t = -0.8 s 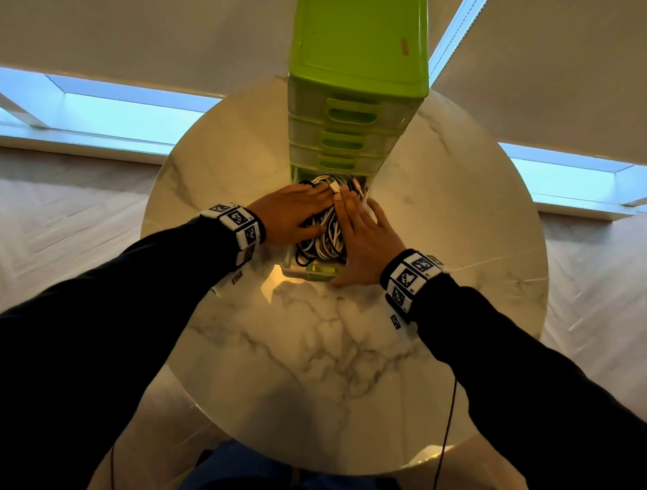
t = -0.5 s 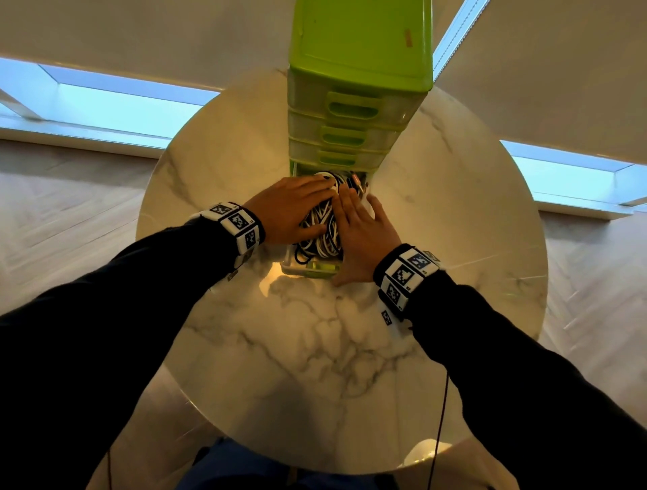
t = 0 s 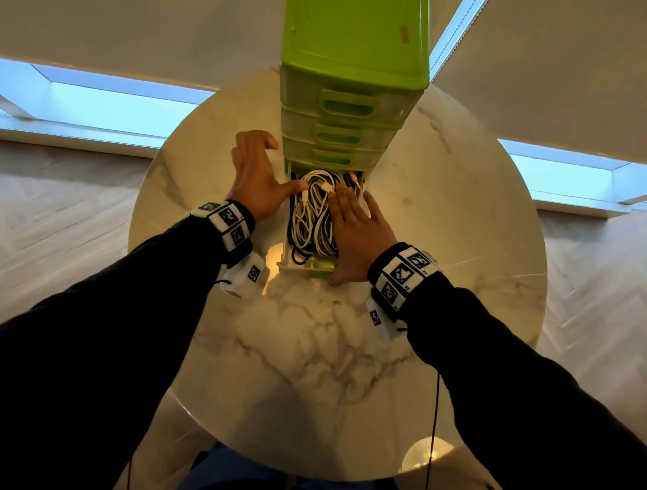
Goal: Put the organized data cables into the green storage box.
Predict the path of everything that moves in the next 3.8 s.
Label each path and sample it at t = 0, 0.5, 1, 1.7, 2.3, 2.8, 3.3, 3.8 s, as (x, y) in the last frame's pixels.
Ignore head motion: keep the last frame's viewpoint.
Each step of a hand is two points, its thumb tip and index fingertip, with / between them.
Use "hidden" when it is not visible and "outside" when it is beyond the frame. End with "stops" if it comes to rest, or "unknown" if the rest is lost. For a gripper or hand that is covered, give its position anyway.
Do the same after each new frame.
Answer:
translucent green-handled plastic drawer: (317, 253) (318, 230) (318, 211) (320, 193) (322, 185) (323, 184) (323, 182) (328, 179)
bundle of black and white data cables: (321, 214) (320, 196) (322, 184) (327, 176) (319, 170) (320, 169) (319, 168) (327, 167)
left hand: (308, 184)/(278, 147) (303, 163)/(287, 130) (298, 157)/(285, 129) (310, 164)/(290, 117) (311, 163)/(290, 114) (310, 149)/(291, 126) (308, 151)/(289, 127) (304, 178)/(290, 129)
right hand: (324, 279)/(335, 193) (320, 255)/(334, 170) (333, 219)/(317, 200) (334, 202)/(316, 185) (335, 189)/(323, 161) (331, 189)/(322, 161) (332, 186)/(326, 167) (344, 190)/(381, 150)

